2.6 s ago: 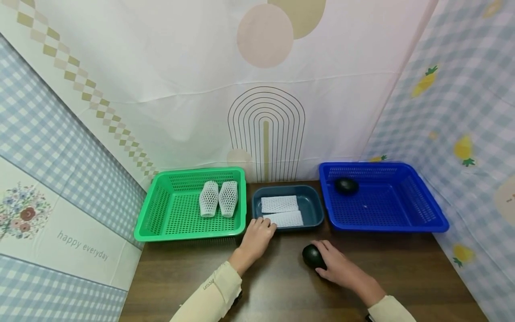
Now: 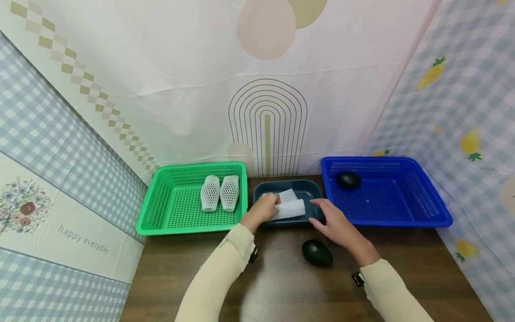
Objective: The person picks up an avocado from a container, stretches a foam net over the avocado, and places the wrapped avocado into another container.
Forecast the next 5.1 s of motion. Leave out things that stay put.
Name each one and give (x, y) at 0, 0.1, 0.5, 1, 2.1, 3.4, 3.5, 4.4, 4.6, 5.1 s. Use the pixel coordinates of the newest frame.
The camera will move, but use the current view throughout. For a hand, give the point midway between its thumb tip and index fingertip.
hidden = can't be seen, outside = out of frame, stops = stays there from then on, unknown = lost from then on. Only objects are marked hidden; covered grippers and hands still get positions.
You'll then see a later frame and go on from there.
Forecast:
white foam net sleeve: (288, 209) (290, 207) (290, 203) (293, 205) (297, 213) (293, 220) (294, 219) (291, 217) stops
left hand: (279, 207) (281, 204) (282, 203) (287, 207) (297, 203) (295, 205) (295, 207) (286, 203) (289, 206) (292, 217)
right hand: (311, 210) (312, 206) (312, 200) (309, 199) (307, 212) (302, 214) (302, 213) (307, 220) stops

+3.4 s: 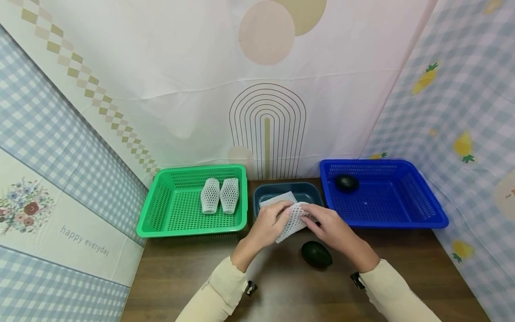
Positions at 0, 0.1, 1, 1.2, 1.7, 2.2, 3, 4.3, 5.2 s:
dark green avocado: (316, 254) (316, 254) (316, 254) (316, 254) (316, 254) (316, 254) (317, 253) (311, 212) (301, 223)
white foam net sleeve: (293, 221) (294, 220) (291, 218) (290, 220) (290, 217) (284, 217) (282, 216) (286, 218) (294, 223)
left hand: (294, 207) (295, 208) (286, 204) (289, 207) (291, 218) (285, 218) (282, 217) (286, 218) (295, 223)
right hand: (302, 215) (302, 214) (306, 221) (305, 218) (307, 219) (315, 241) (317, 249) (313, 210) (302, 223)

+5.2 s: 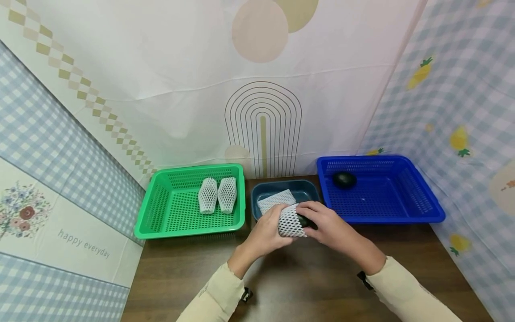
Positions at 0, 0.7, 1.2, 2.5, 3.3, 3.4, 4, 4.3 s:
dark green avocado: (298, 221) (290, 221) (289, 221) (204, 183) (191, 186) (189, 188) (189, 194) (192, 194)
white foam net sleeve: (291, 221) (291, 220) (289, 221) (205, 182) (192, 184) (190, 186) (190, 192) (193, 193)
left hand: (293, 220) (289, 220) (289, 221) (207, 183) (192, 182) (189, 184) (188, 191) (191, 192)
right hand: (300, 221) (302, 218) (298, 216) (241, 234) stops

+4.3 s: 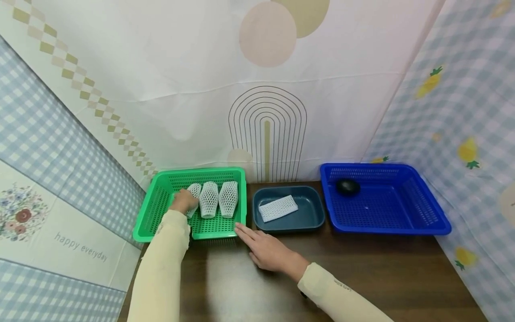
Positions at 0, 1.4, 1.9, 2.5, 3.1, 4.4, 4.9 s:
left hand: (192, 195) (229, 191) (259, 211) (278, 229) (272, 230) stops
right hand: (244, 241) (264, 236) (307, 216) (339, 192) (343, 184) (346, 187) (345, 190)

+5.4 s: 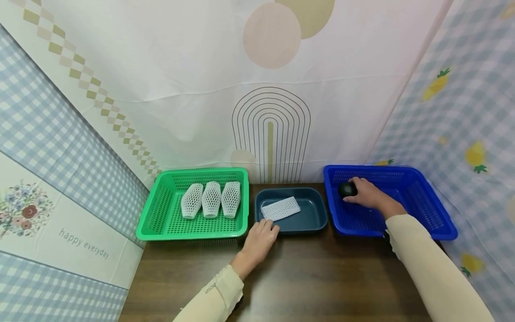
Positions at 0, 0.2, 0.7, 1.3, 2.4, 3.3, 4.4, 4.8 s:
dark green avocado: (349, 190) (348, 193) (345, 207) (328, 237) (315, 260) stops
left hand: (276, 230) (276, 230) (276, 230) (276, 229) (276, 229) (276, 230) (286, 213) (284, 212)
right hand: (347, 190) (347, 192) (342, 204) (325, 235) (312, 257) (312, 254) (306, 225) (307, 220)

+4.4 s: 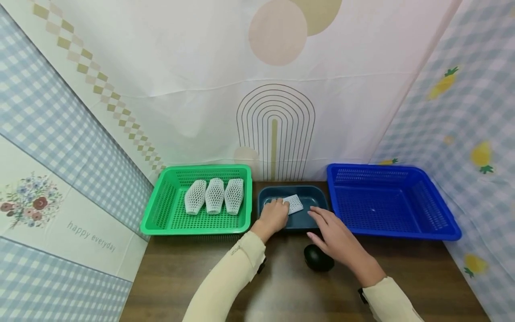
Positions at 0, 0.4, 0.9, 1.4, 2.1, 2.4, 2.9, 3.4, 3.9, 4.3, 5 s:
white foam net sleeve: (291, 204) (291, 203) (291, 204) (296, 195) (302, 199) (304, 200) (303, 208) (298, 209) (304, 214) (298, 213) (296, 213)
left hand: (289, 210) (287, 209) (284, 201) (287, 193) (294, 195) (301, 196) (302, 195) (291, 189) (307, 208) (296, 199) (299, 211)
right hand: (309, 223) (310, 218) (313, 208) (314, 195) (312, 196) (313, 202) (314, 208) (313, 218) (312, 209) (311, 214) (310, 214)

